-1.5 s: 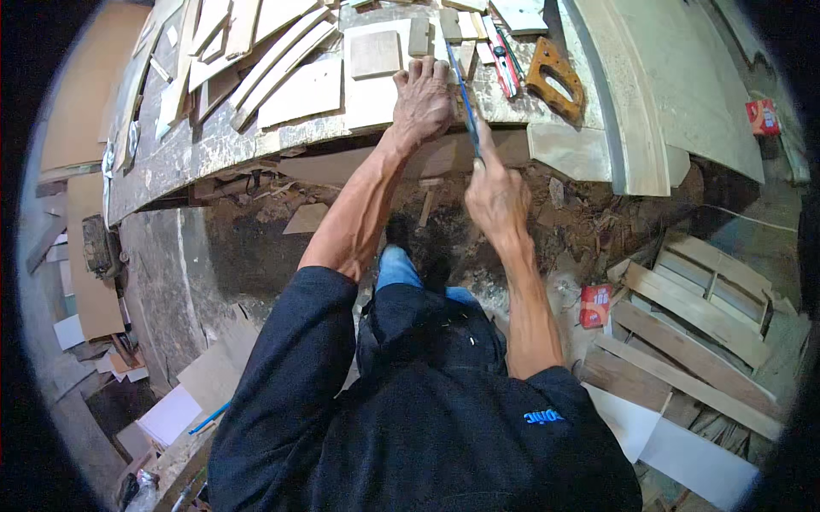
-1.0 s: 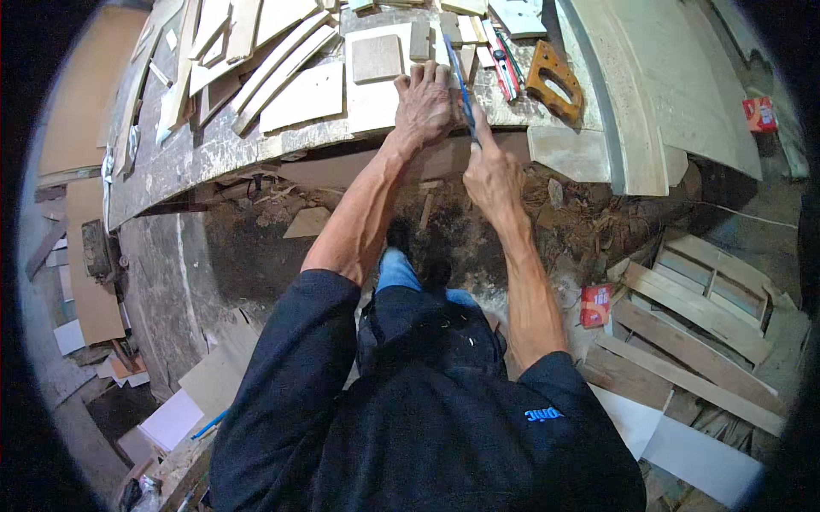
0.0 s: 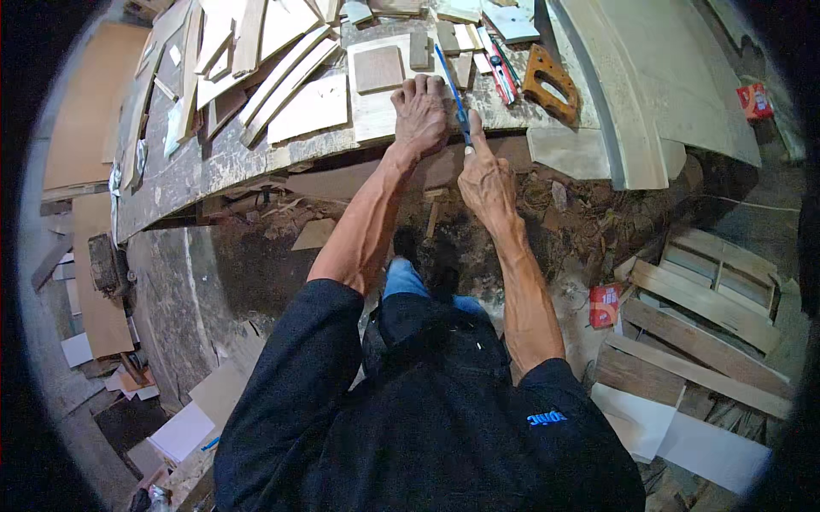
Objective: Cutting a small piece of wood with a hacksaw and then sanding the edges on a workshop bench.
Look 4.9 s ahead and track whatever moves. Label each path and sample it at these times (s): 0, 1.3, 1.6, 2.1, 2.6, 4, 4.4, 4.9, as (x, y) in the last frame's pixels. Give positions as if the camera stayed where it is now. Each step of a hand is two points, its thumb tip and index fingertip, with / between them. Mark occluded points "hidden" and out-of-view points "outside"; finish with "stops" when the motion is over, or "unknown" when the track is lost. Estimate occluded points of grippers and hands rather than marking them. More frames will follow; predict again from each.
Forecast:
blue hacksaw: (460, 110) (461, 107) (462, 124) (469, 116) (463, 136) (461, 137) (468, 143) (463, 115)
right hand: (472, 154)/(476, 113) (470, 145)/(473, 103) (475, 173)/(479, 127) (481, 157)/(484, 115) (475, 184)/(477, 143) (474, 188)/(478, 142) (476, 198)/(483, 153) (474, 162)/(478, 118)

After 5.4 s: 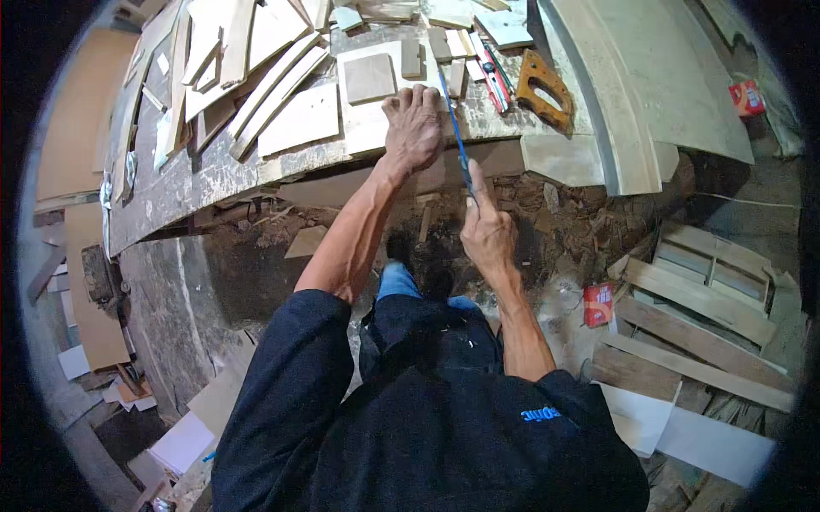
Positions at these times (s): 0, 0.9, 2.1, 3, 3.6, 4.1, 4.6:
blue hacksaw: (463, 150) (464, 152) (453, 122) (455, 119) (458, 128) (461, 126) (454, 123)
right hand: (469, 189)/(474, 148) (479, 210)/(481, 162) (465, 177)/(470, 131) (468, 174)/(472, 126) (470, 174)/(474, 128) (469, 176)/(474, 132) (467, 176)/(471, 135)

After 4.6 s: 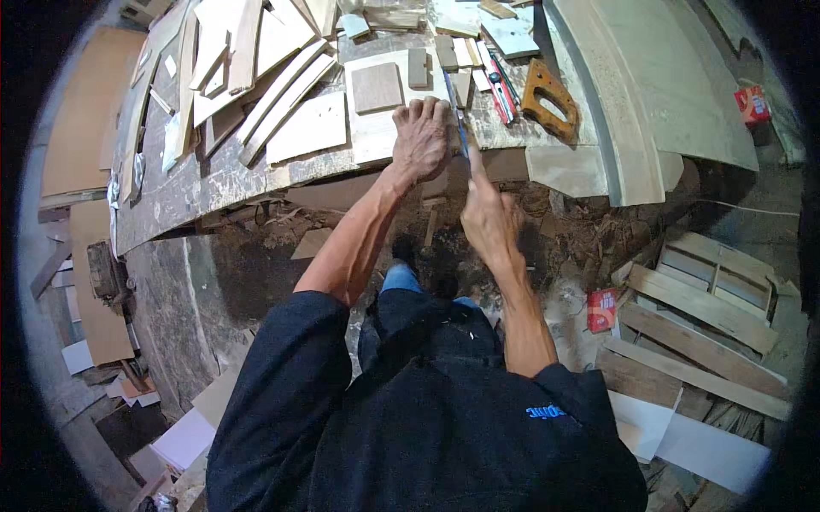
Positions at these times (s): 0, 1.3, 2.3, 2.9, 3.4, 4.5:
blue hacksaw: (461, 137) (464, 140) (463, 136) (465, 136) (469, 161) (465, 130)
right hand: (473, 190)/(477, 150) (473, 186)/(478, 148) (476, 189)/(479, 145) (473, 185)/(478, 146) (476, 216)/(483, 176) (476, 178)/(479, 136)

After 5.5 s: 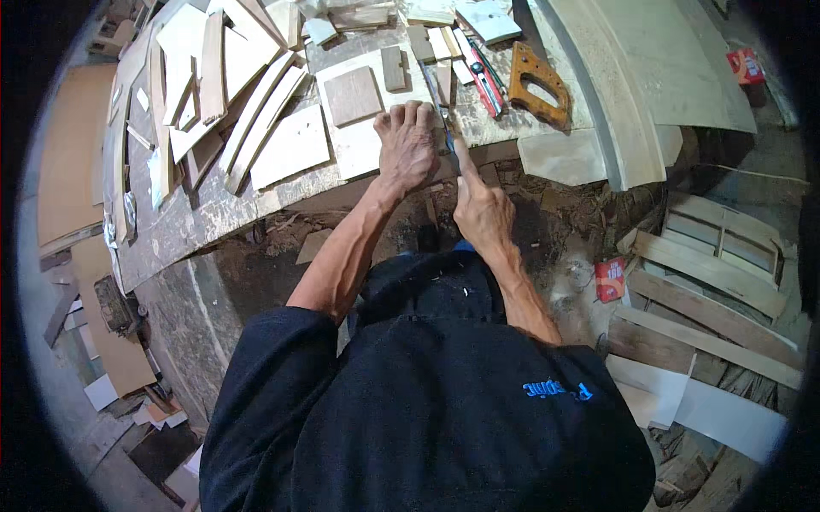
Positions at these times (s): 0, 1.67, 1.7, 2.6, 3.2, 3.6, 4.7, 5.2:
blue hacksaw: (448, 138) (452, 137) (451, 134) (456, 154) (456, 160) (459, 167) (482, 134) (465, 140)
left hand: (429, 148)/(429, 108) (432, 137)/(432, 107) (434, 138)/(433, 106) (430, 137)/(428, 106) (426, 141)/(426, 104) (427, 138)/(429, 108) (424, 114)/(434, 116) (428, 116)/(423, 114)
right hand: (464, 188)/(466, 147) (472, 192)/(471, 150) (466, 177)/(465, 135) (469, 196)/(468, 153) (472, 213)/(470, 170) (475, 223)/(475, 179) (495, 188)/(499, 144) (489, 189)/(486, 149)

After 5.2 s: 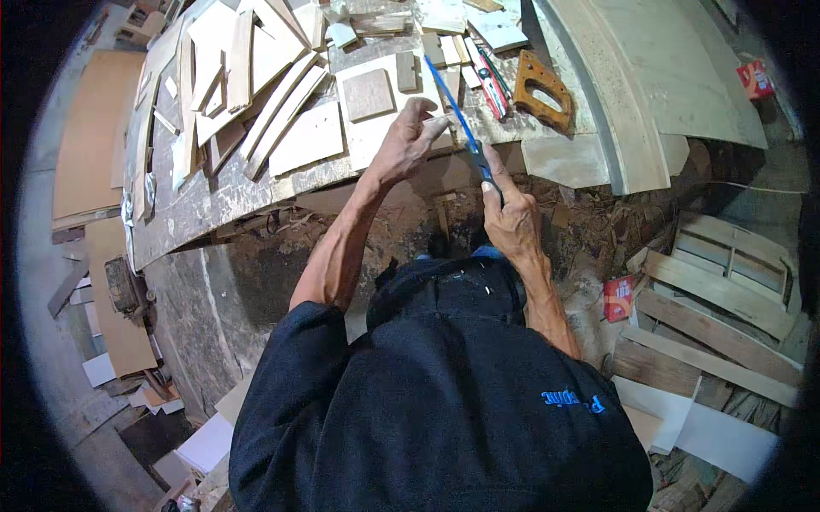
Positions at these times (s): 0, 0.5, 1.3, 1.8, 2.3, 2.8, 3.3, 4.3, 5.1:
blue hacksaw: (470, 138) (462, 145) (486, 151) (470, 149) (469, 148) (468, 143) (465, 143) (470, 164) (470, 164)
left hand: (437, 115)/(434, 114) (433, 122)/(429, 108) (439, 133)/(432, 109) (435, 132)/(432, 107) (434, 111)/(431, 104) (439, 114)/(435, 104) (431, 121)/(433, 102) (433, 134)/(439, 103) (438, 138)/(438, 110)
right hand: (492, 185)/(490, 147) (482, 190)/(482, 152) (485, 198)/(493, 158) (488, 194)/(490, 157) (489, 190)/(491, 151) (484, 186)/(485, 147) (481, 197)/(479, 148) (487, 227)/(491, 176) (489, 222)/(494, 173)

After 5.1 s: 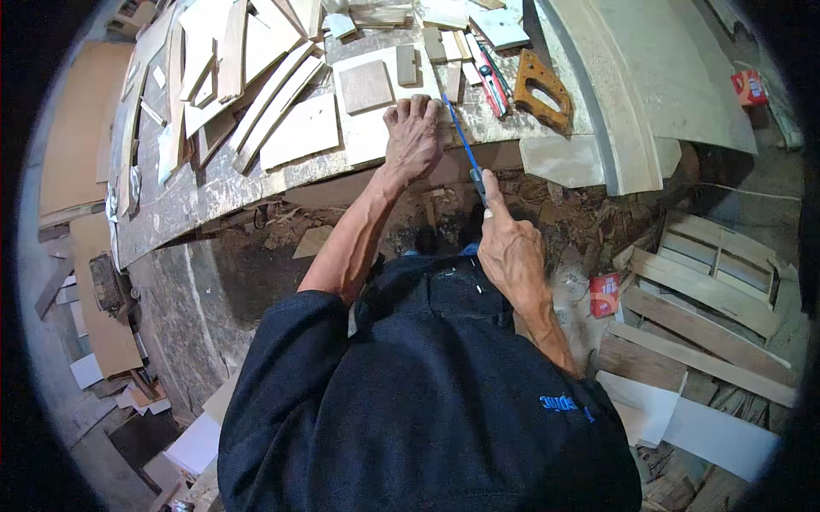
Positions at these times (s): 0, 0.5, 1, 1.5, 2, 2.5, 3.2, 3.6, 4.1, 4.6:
blue hacksaw: (471, 161) (461, 139) (467, 161) (462, 146) (457, 125) (462, 146) (465, 123) (476, 136) (464, 98) (457, 96)
small wood piece: (446, 132) hidden hidden hidden hidden hidden hidden (437, 124) (446, 114) (433, 114)
left hand: (436, 133)/(437, 104) (444, 131)/(444, 102) (436, 130)/(437, 104) (441, 131)/(439, 104) (445, 127)/(442, 104) (434, 128)/(433, 102) (434, 124)/(434, 99) (433, 134)/(435, 101) (440, 110)/(447, 98) (429, 101)/(439, 92)
right hand: (489, 220)/(495, 171) (473, 192)/(477, 142) (485, 213)/(485, 167) (478, 204)/(480, 152) (471, 176)/(472, 135) (479, 203)/(477, 152) (474, 174)/(473, 134) (477, 177)/(493, 137) (471, 135)/(479, 113) (491, 103)/(499, 84)

